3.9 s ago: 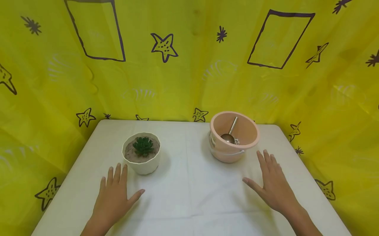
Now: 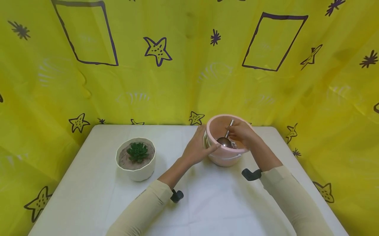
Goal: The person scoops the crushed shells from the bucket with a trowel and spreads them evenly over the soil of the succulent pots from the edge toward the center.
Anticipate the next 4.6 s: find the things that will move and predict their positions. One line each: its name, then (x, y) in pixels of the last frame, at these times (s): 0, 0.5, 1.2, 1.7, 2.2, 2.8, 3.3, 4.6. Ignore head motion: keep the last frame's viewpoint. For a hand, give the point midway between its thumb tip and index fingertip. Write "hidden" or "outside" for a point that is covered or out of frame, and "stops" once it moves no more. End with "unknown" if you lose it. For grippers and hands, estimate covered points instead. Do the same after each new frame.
metal scoop trowel: (226, 139) (224, 139) (227, 132) (233, 125) (232, 130) (231, 133) (230, 134) (226, 134)
right hand: (229, 129) (228, 125) (237, 114) (241, 110) (238, 117) (244, 121) (242, 122) (239, 122)

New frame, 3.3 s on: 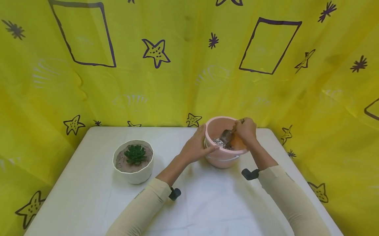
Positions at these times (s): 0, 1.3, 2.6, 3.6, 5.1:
metal scoop trowel: (227, 136) (224, 136) (221, 139) (222, 143) (223, 142)
right hand: (239, 124) (236, 124) (229, 129) (227, 133) (231, 131)

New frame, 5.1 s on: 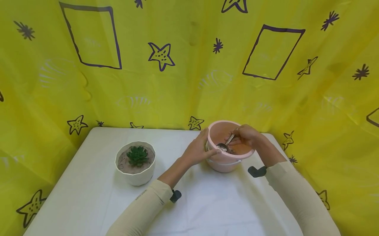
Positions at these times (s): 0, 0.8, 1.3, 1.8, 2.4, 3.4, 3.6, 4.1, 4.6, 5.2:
metal scoop trowel: (225, 145) (226, 141) (227, 139) (226, 137) (227, 134) (234, 130) (237, 128) (240, 127) (238, 127) (226, 124)
right hand: (233, 134) (237, 129) (240, 127) (242, 126) (245, 125) (254, 125) (256, 125) (260, 125) (259, 125) (245, 120)

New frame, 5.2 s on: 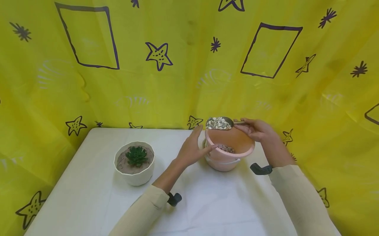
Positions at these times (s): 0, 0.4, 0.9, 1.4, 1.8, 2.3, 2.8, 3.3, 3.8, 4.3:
metal scoop trowel: (224, 123) (212, 122) (192, 124) (177, 128) (168, 133) (165, 139) stops
left hand: (211, 135) (197, 133) (177, 134) (156, 141) (142, 150) (134, 155) (131, 157) (132, 159) unknown
right hand: (244, 119) (232, 117) (213, 116) (197, 118) (189, 121) (184, 127) (184, 128) (183, 127) (184, 125) (184, 124)

